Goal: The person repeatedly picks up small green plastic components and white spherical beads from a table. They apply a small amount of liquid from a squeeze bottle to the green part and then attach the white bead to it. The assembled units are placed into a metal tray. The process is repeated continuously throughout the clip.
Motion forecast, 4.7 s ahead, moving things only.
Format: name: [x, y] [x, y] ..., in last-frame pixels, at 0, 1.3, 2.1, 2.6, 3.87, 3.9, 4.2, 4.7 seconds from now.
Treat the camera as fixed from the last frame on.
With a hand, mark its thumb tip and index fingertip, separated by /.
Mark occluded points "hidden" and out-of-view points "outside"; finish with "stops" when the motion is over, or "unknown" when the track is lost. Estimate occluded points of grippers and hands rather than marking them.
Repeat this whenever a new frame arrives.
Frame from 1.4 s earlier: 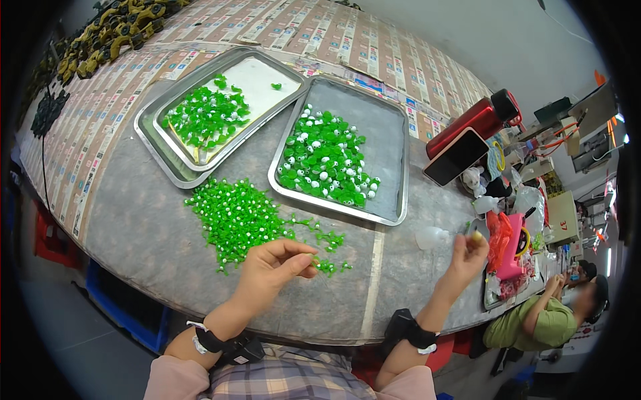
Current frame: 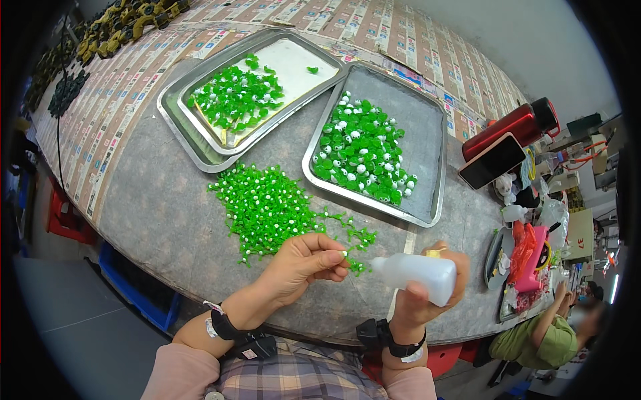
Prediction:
translucent white squeeze bottle: [419, 275] [481, 237] [471, 244] [465, 248] stops
small green plastic toy body: [345, 255] [344, 253] [341, 247] [350, 266] [348, 256] [348, 256] [348, 259] [353, 267]
white bead with green cap: hidden hidden [408, 192] [358, 256] [360, 258] [359, 258] [356, 259] [360, 265]
left hand: [335, 252]/[341, 253] [333, 255]/[336, 247] [333, 249]/[334, 241] [342, 264]/[345, 260] [338, 254]/[340, 250] [338, 255]/[341, 250] [343, 262]/[344, 255] [349, 271]/[347, 266]
right hand: [400, 293]/[434, 258] [481, 243]/[491, 231] [415, 198]/[415, 191] [366, 259]/[359, 246] [365, 264]/[370, 251] [364, 264]/[369, 251] [360, 265]/[364, 250] [366, 268]/[361, 257]

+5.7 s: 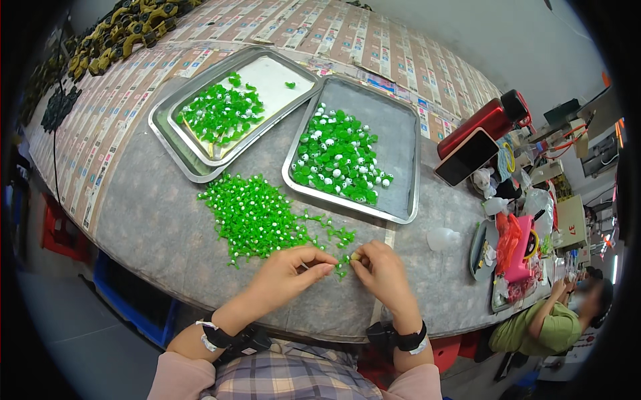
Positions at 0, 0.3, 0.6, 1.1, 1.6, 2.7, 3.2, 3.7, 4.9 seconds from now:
translucent white squeeze bottle: [442, 240] [442, 240] [442, 240] [440, 254] [391, 266] [395, 270] [451, 228] [438, 241] [438, 241]
small green plastic toy body: [348, 260] [339, 271] [333, 261] [323, 255] [322, 255] [323, 254] [322, 252] [320, 249] [331, 271]
left hand: [330, 269]/[333, 264] [333, 272]/[338, 267] [326, 261]/[331, 255] [315, 255]/[320, 251] [316, 254]/[318, 252] [317, 258]/[316, 252] [315, 254]/[315, 248] [315, 253]/[313, 247] [321, 271]/[323, 264]
right hand: [356, 264]/[361, 259] [363, 267]/[368, 262] [451, 239]/[472, 229] [436, 273]/[453, 239] [368, 281]/[405, 251] [383, 283]/[409, 252] [447, 233]/[460, 224] [471, 232]/[487, 223] [343, 268]/[342, 241]

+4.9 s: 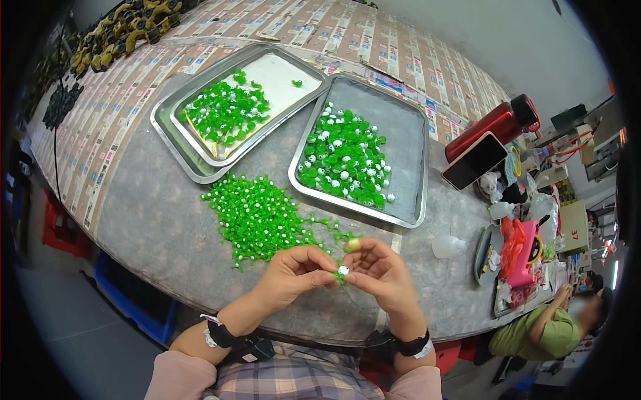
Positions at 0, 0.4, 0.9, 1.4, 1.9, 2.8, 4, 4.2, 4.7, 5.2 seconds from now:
translucent white squeeze bottle: [446, 247] [446, 247] [446, 247] [446, 247] [446, 247] [446, 247] [395, 278] [395, 277] [411, 281] [408, 278]
small green plastic toy body: [339, 277] [337, 269] [334, 263] [338, 272] hidden hidden hidden hidden hidden hidden
small green plastic toy body: hidden hidden hidden hidden [344, 270] [329, 256] stops
left hand: [329, 277]/[330, 270] [328, 269]/[329, 263] [329, 265]/[330, 261] [334, 278]/[332, 271] [246, 145]/[236, 122] [320, 256]/[326, 250] [322, 263]/[324, 261] stops
right hand: [350, 275]/[350, 247] [348, 273]/[351, 257] [346, 273]/[349, 257] [350, 276]/[345, 260] [348, 281]/[355, 277] [463, 253]/[484, 245] [373, 297]/[415, 261] [371, 295]/[413, 261] [399, 298]/[427, 263] [401, 287]/[435, 256]

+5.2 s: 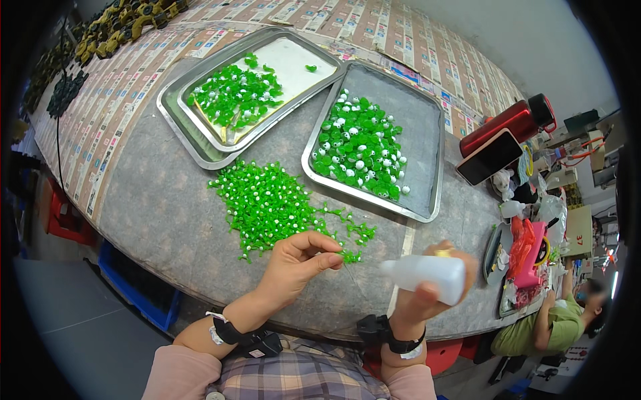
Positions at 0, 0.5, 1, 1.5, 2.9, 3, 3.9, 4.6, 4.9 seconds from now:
translucent white squeeze bottle: [427, 276] [462, 245] [462, 247] [462, 248] [462, 248] [462, 248] [462, 248] [473, 249] [466, 284]
small green plastic toy body: [343, 252] [342, 252] [345, 252] [347, 263] [346, 268] [343, 259] hidden hidden hidden
white bead with green cap: [406, 190] [406, 190] [412, 188] [356, 252] [354, 267] [350, 259] hidden hidden hidden
small green plastic toy body: hidden hidden hidden hidden hidden hidden [364, 282] [345, 267] [345, 269]
right hand: [419, 285]/[452, 254] [460, 247]/[471, 234] [415, 191]/[419, 184] [359, 258]/[360, 239] [362, 270]/[360, 257] [365, 268]/[363, 255] [365, 280]/[368, 277] [462, 248]/[467, 238] [462, 308]/[478, 270]

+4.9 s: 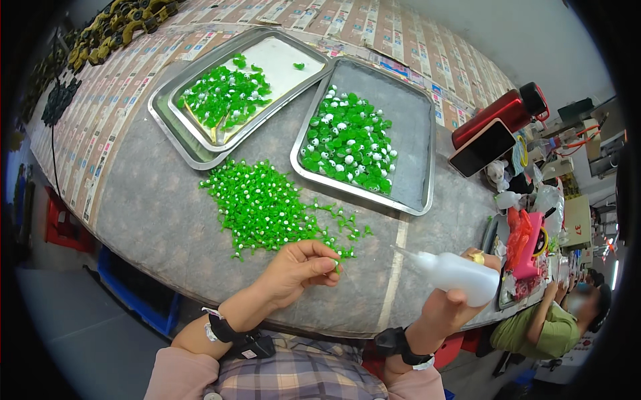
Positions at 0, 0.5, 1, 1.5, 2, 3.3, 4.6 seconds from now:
translucent white squeeze bottle: [459, 276] [405, 286] [412, 278] [418, 286] [437, 274] [455, 239] [455, 239]
white bead with green cap: hidden hidden hidden hidden hidden [379, 240] [352, 264]
right hand: [455, 302]/[473, 262] [378, 308]/[427, 267] [398, 298]/[434, 261] [406, 308]/[435, 266] [436, 282]/[456, 255] [378, 243]/[387, 225] [355, 268]/[356, 253]

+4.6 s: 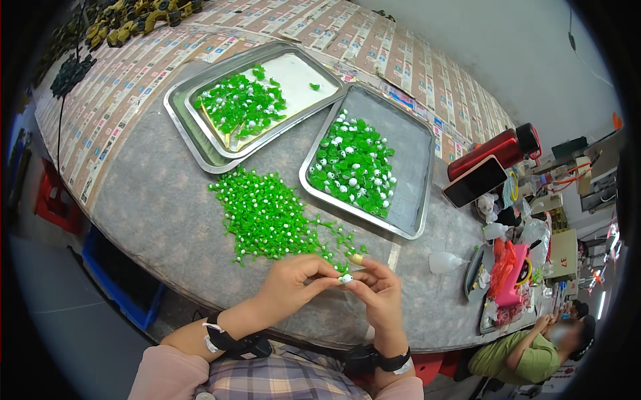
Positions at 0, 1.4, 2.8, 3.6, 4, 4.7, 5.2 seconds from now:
translucent white squeeze bottle: [444, 263] [444, 263] [399, 291] [407, 294] [401, 289] [443, 261] hidden
left hand: [333, 282]/[332, 276] [334, 275]/[343, 264] [329, 271]/[333, 270] [331, 275]/[334, 269] [331, 275]/[333, 268] [327, 268]/[330, 264] [328, 266]/[329, 261]
right hand: [350, 282]/[351, 268] [457, 271]/[469, 266] [371, 301]/[413, 273] [396, 301]/[422, 276] [388, 296]/[415, 272] [439, 263]/[450, 252] [379, 214]/[381, 204]

